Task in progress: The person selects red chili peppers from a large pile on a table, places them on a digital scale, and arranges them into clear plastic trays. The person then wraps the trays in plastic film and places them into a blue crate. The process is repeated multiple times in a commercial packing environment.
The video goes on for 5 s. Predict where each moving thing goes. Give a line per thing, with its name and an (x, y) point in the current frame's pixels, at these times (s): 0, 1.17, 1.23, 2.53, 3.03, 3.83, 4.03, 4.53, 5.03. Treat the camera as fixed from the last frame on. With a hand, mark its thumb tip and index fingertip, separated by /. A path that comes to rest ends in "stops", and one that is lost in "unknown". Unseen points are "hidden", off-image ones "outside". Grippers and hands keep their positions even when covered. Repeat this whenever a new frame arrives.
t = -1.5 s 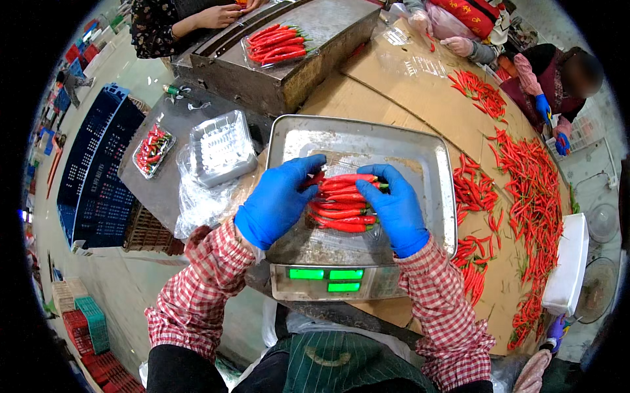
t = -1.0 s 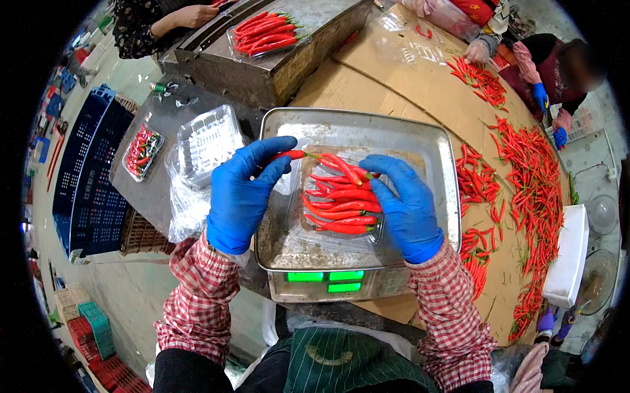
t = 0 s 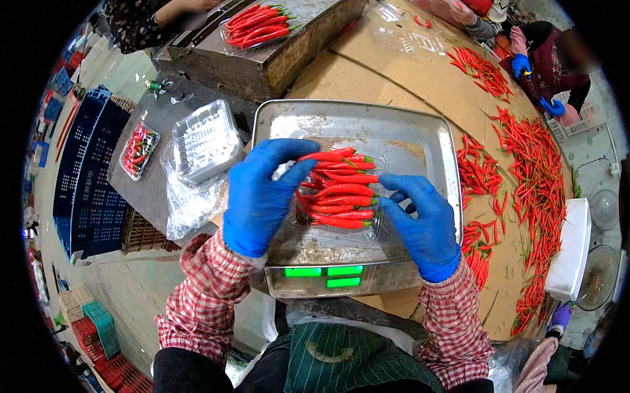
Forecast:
handful of red chilies: hidden hidden hidden hidden hidden (477, 275) (472, 266) (483, 244) (477, 255)
left hand: (307, 165)/(309, 149) (312, 180)/(315, 155) (313, 180)/(318, 155) (447, 331)/(453, 306) (426, 333)/(431, 321) (415, 325)/(418, 314) stops
right hand: (386, 203)/(388, 180) (363, 157)/(367, 155) (366, 158)/(367, 156) (488, 310)/(481, 275) (444, 307)/(438, 295) (479, 272)/(482, 267) (473, 267)/(478, 264) (478, 247)/(483, 248) (473, 258)/(478, 255)

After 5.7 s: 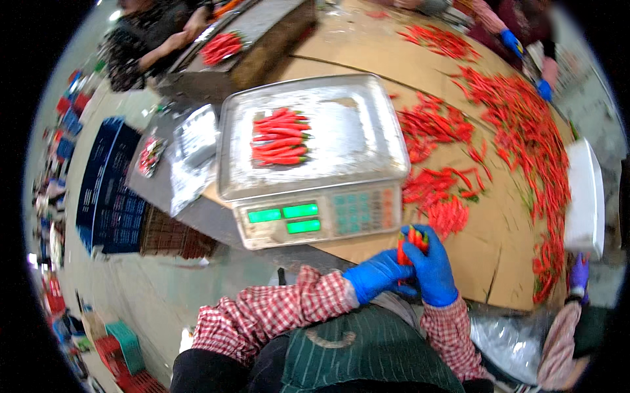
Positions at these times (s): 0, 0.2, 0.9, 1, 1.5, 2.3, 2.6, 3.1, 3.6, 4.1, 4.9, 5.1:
handful of red chilies: (411, 246) (398, 255) (317, 197) (294, 163) (275, 137) hidden hidden hidden hidden hidden hidden hidden
handful of red chilies: hidden hidden hidden hidden hidden hidden hidden (453, 218) (453, 218) (449, 224) (442, 223) (446, 229)
left hand: (416, 267)/(422, 259) (403, 278)/(409, 279) (308, 211)/(311, 182) (286, 183)/(284, 150) (263, 158)/(256, 129) (230, 152)/(226, 130) (222, 159)/(221, 138) (323, 232)/(338, 206) (373, 273)/(387, 257) (381, 275)/(395, 261) (386, 277)/(397, 260) (403, 258)/(406, 239)
right hand: (406, 245)/(408, 230) (393, 258)/(398, 233) (333, 192)/(335, 182) (313, 158)/(315, 150) (292, 136)/(293, 124) (331, 122)/(328, 113) (415, 152)/(411, 142) (457, 228)/(459, 224) (461, 215)/(463, 212) (446, 222)/(455, 221) (438, 219)/(448, 216) (441, 222)/(436, 219)

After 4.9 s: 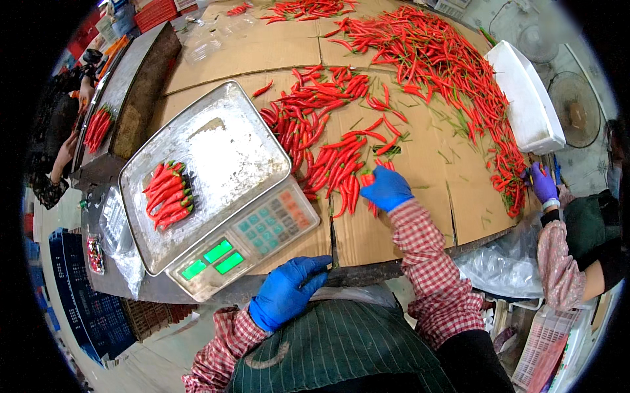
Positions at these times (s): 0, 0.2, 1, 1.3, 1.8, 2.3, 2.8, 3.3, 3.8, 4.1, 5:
handful of red chilies: (370, 191) (371, 200) (317, 238) (309, 236) (264, 243) (167, 201) (167, 201) (167, 201) (167, 201) (167, 201) hidden
left hand: (324, 279)/(328, 259) (329, 256)/(327, 233) (289, 242)/(292, 219) (287, 264)/(277, 223) (239, 250)/(238, 232) (159, 234)/(135, 213) (162, 231)/(142, 210) (224, 270)/(221, 243) (258, 280)/(260, 260) (227, 268)/(193, 217) (142, 244)/(130, 225)
right hand: (363, 189)/(374, 180) (360, 197)/(357, 194) (325, 223)/(323, 211) (316, 226)/(319, 212) (274, 246)/(272, 230) (176, 196)/(177, 185) (175, 185)/(175, 172) (217, 232)/(216, 227) (224, 255)/(216, 242) (216, 263)/(207, 246) (186, 157)/(181, 152)

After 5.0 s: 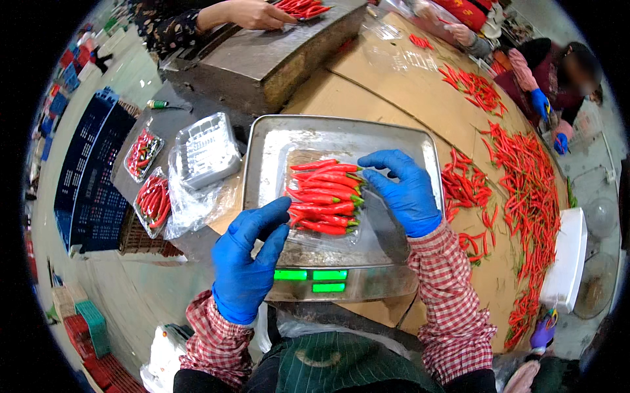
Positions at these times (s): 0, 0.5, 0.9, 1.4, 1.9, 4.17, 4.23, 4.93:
single red chili pepper: hidden (472, 276) (463, 280) (447, 285) (400, 287) hidden hidden hidden
left hand: (278, 229)/(283, 202) (357, 290)/(371, 274) (401, 340)/(408, 327) (408, 319)/(415, 300) (372, 292)/(377, 278) (285, 183)/(280, 180) (289, 182)/(282, 181) (266, 187)/(264, 165)
right hand: (374, 175)/(371, 165) (477, 271)/(478, 266) (444, 268)/(449, 266) (465, 282)/(465, 271) (423, 291)/(427, 279) (350, 186)/(356, 176) (349, 187)/(354, 176) (358, 192)/(362, 175)

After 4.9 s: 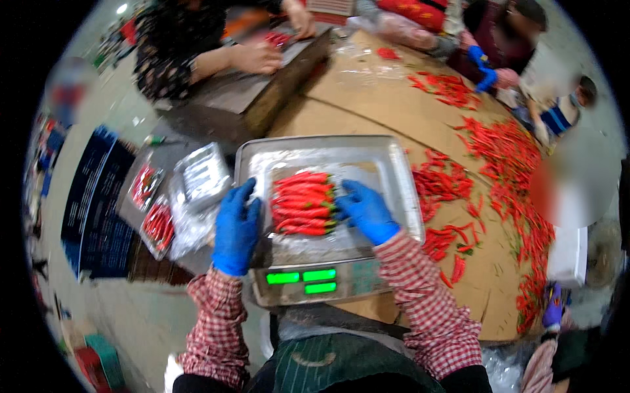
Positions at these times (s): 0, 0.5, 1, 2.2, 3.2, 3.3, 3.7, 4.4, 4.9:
open clear tray of red chilies: (303, 204) (311, 201) (261, 115) (229, 78) stops
film-wrapped tray of red chilies: (159, 227) (159, 227) (159, 227) (159, 227) (159, 227) (159, 227) (158, 220) (104, 226) (76, 216)
left hand: (255, 201)/(252, 183) (270, 216)/(268, 188) (217, 122)/(221, 110) (155, 267)/(154, 257) (219, 351)/(219, 345) (198, 344)/(198, 338) (170, 332)/(170, 326) (101, 245)/(112, 236) (67, 256)/(65, 252)
right hand: (338, 199)/(341, 184) (346, 194)/(348, 181) (294, 103)/(298, 99) (345, 205)/(335, 193) (180, 268)/(181, 263) (180, 251)/(181, 250) (184, 235)/(185, 235) (134, 242)/(137, 235) (84, 204)/(88, 202)

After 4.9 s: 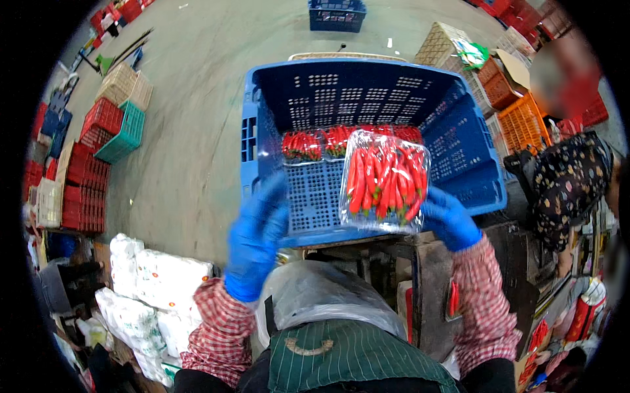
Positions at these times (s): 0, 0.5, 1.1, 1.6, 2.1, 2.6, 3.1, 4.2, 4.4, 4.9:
film-wrapped tray of red chilies: (385, 182) (317, 202) (310, 208) (309, 196) stops
film-wrapped tray of red chilies: (454, 299) (454, 299) (454, 299) (454, 299) (454, 299) (452, 296) (463, 217) (362, 207) stops
left hand: (287, 210)/(280, 179) (259, 214)/(258, 197) (256, 217)/(255, 205) (237, 203)/(241, 191) (362, 230)/(369, 208) (439, 297)/(436, 287) (402, 237)/(406, 208) (256, 223)/(258, 218) (256, 225)/(257, 220) (254, 223)/(256, 215)
right hand: (421, 206)/(410, 187) (337, 208)/(334, 203) (329, 213)/(333, 210) (340, 148)/(342, 139) (483, 304)/(485, 298) (467, 301)/(463, 297) (495, 223)/(488, 211) (379, 211)/(377, 206) (375, 208)/(375, 208) (375, 206)/(378, 206)

